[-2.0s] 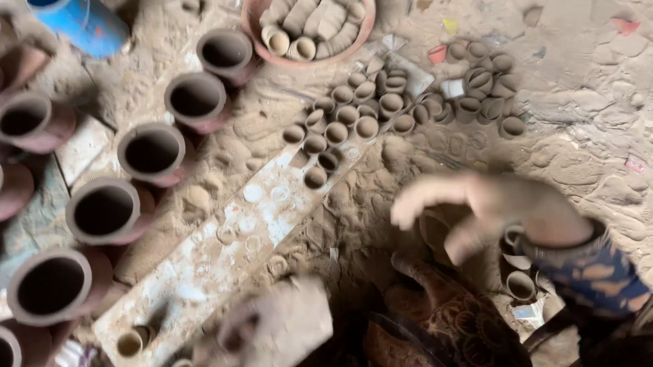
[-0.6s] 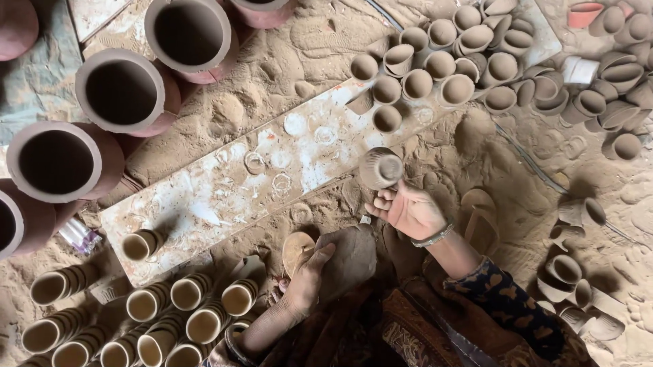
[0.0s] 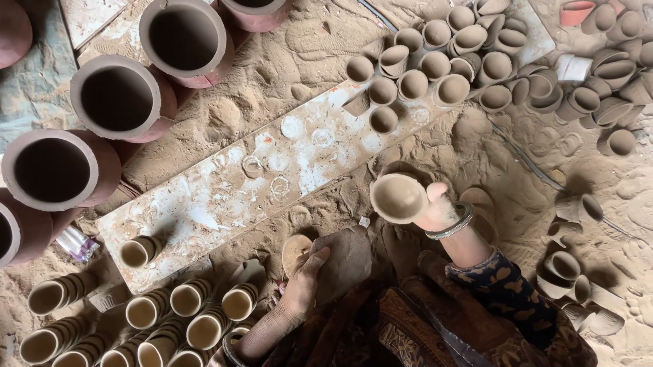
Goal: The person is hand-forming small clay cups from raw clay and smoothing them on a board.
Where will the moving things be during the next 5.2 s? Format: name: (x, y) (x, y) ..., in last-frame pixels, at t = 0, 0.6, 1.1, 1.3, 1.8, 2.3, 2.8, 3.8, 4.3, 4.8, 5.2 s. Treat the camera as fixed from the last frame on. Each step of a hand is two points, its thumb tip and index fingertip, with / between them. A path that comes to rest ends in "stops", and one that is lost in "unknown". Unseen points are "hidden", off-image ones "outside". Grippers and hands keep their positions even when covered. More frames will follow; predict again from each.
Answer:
small ribbed clay cup: (398, 198) (418, 189) (432, 177) (452, 189) (498, 234) (408, 308) hidden hidden hidden (413, 326) (427, 341)
grey sandpaper sheet: (342, 263) (338, 258) (205, 243) (166, 313) (241, 337) outside outside outside outside outside outside
left hand: (324, 251)/(339, 244) (319, 246)/(330, 238) (153, 255)/(172, 241) (69, 337)/(110, 323) (172, 343)/(210, 318) outside outside outside outside outside outside
right hand: (442, 185)/(386, 175) (443, 157)/(399, 167) (480, 176)/(424, 174) (503, 195)/(434, 195) (583, 269)/(478, 254) (456, 313)/(394, 307) outside/(377, 345) outside/(408, 316) outside outside/(436, 351) (451, 358)/(427, 309)

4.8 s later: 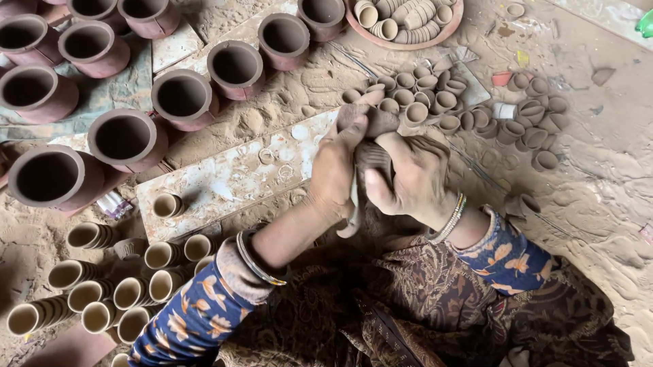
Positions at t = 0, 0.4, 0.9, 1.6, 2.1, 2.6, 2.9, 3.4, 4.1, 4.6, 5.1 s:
small ribbed clay cup: (372, 163) (378, 164) (386, 165) (378, 178) hidden hidden hidden hidden (422, 146) (416, 153) (420, 152)
grey sandpaper sheet: (362, 153) (404, 191) (367, 167) (368, 162) (390, 165) (416, 169) (415, 178) (415, 194) (318, 135) (323, 148) (338, 159)
left hand: (369, 119)/(384, 88) (448, 232)/(472, 198) (387, 120)/(395, 84) (371, 116)/(391, 91) (426, 166)/(446, 117) (446, 186)/(460, 126) (407, 133)/(422, 98) (432, 143)/(428, 89) (311, 92)/(322, 79) (326, 114)/(329, 85) (391, 193)/(416, 154)
right hand: (372, 159)/(379, 149) (390, 161)/(379, 148) (379, 179)/(379, 149) (373, 173)/(378, 149) (395, 151)/(386, 161) (411, 172)/(401, 139) (406, 142)/(389, 142) (387, 157)/(378, 147) (435, 127)/(410, 124) (436, 119)/(400, 132) (422, 135)/(416, 124)

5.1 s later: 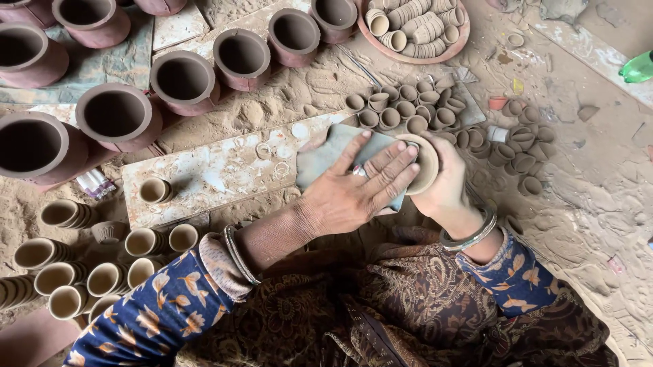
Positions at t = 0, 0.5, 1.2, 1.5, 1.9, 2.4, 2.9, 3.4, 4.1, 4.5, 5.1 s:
small ribbed clay cup: (419, 163) (409, 150) (410, 173) (413, 157) (412, 145) (407, 170) (445, 148) (451, 160) (395, 142) (363, 160) (372, 184)
grey sandpaper sheet: (342, 163) (390, 224) (347, 167) (368, 181) (374, 163) (339, 144) (379, 172) (340, 150) (345, 145) (341, 186) (353, 203)
left hand: (391, 201)/(420, 165) (397, 180)/(410, 157) (384, 194)/(410, 177) (411, 214)/(428, 177) (415, 191)/(432, 155) (376, 177)/(411, 165) (363, 167)/(375, 148) (347, 130)/(344, 105) (353, 131)/(353, 102) (342, 117)/(366, 118) (356, 133)/(391, 147)
right hand: (423, 147)/(417, 136) (443, 158)/(418, 122) (433, 140)/(405, 148) (442, 130)/(412, 140) (438, 117)/(403, 133) (419, 126)/(402, 149) (460, 127)/(438, 119) (468, 119)/(426, 151) (425, 126)/(389, 133) (363, 185)/(374, 135) (355, 207)/(381, 155)

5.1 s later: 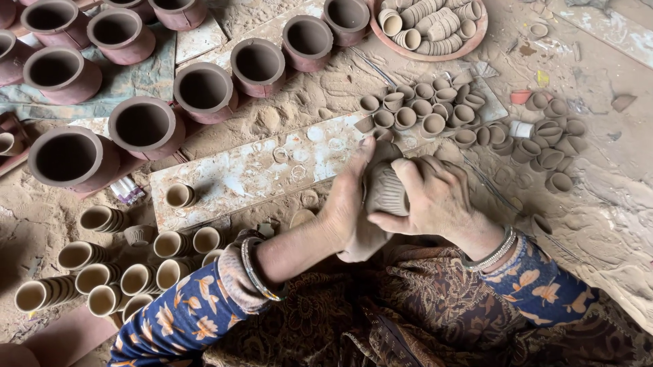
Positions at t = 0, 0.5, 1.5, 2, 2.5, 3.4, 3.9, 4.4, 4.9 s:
small ribbed clay cup: (387, 190) hidden hidden hidden (390, 202) (438, 174) (440, 152) (409, 145) (399, 154)
grey sandpaper sheet: (367, 209) (401, 184) (419, 205) (437, 215) (406, 166) (354, 165) (345, 157) (363, 181) (366, 194)
left hand: (370, 139)/(406, 152) (395, 154)/(391, 116) (437, 229)/(461, 181) (465, 253)/(488, 197) (413, 145)/(417, 101) (368, 120)/(377, 124) (353, 124)/(361, 112) (354, 133)/(375, 136) (360, 137)/(379, 149)
right hand: (369, 213)/(396, 161) (394, 191)/(375, 160) (405, 210)/(398, 183) (396, 189)/(394, 168) (385, 204)/(396, 176) (467, 140)/(415, 151) (476, 128)/(432, 130) (443, 143)/(430, 133) (405, 177)/(399, 153)

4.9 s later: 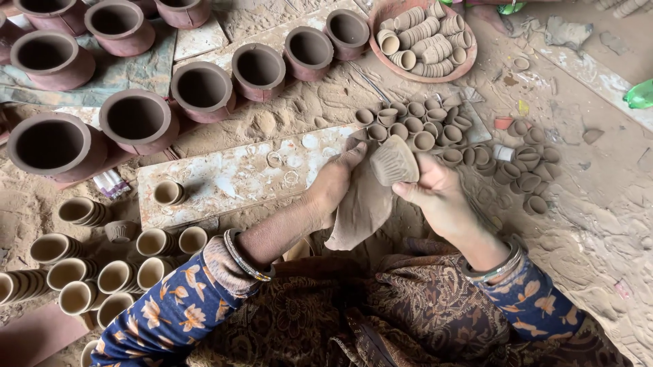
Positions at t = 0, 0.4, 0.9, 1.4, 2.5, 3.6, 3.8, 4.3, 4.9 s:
small ribbed clay cup: (394, 162) (390, 165) (398, 161) (405, 162) (397, 170) (406, 174) (401, 173) (389, 171) (375, 169)
grey sandpaper sheet: (360, 199) (354, 191) (362, 165) (359, 161) (349, 168) (347, 167) (346, 170) (349, 172) (341, 185)
left hand: (358, 143)/(374, 156) (355, 138)/(372, 142) (371, 153)/(385, 137) (387, 182)/(392, 138) (386, 172)/(388, 134) (400, 188)/(401, 149) (401, 192)/(401, 151) (398, 187)/(394, 146) (363, 150)/(358, 148)
right hand: (399, 184)/(394, 160) (393, 186)/(390, 166) (399, 187)/(396, 173) (392, 189)/(395, 174) (387, 188)/(391, 183) (391, 186)/(391, 174) (398, 186)/(394, 171) (392, 188)/(392, 176) (384, 192)/(380, 178)

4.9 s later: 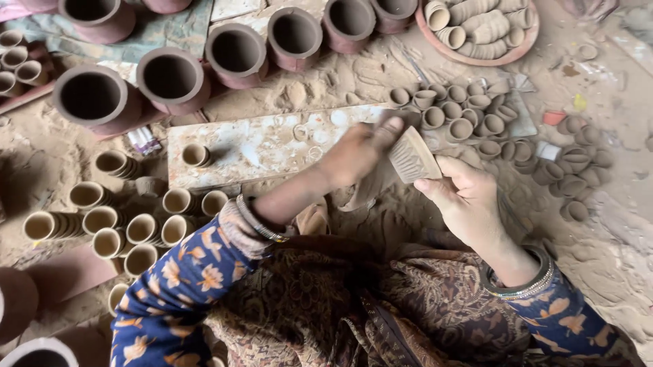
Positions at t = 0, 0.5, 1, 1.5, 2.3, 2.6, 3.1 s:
small ribbed clay cup: (413, 156) (428, 146) (443, 154) hidden hidden (425, 159) (445, 154)
grey sandpaper sheet: (372, 168) (390, 194) (407, 155) (404, 152) (402, 156) (388, 163) (406, 148)
left hand: (403, 133)/(396, 131) (394, 127)/(405, 143) (428, 172)/(428, 127) (447, 178)/(439, 125) (443, 181)/(436, 131) (411, 144)/(399, 166) (424, 164)/(422, 136)
right hand: (419, 182)/(417, 166) (422, 176)/(424, 154) (430, 178)/(433, 154) (435, 177)/(431, 164) (437, 177)/(433, 164) (428, 185)/(429, 171) (443, 179)/(440, 162)

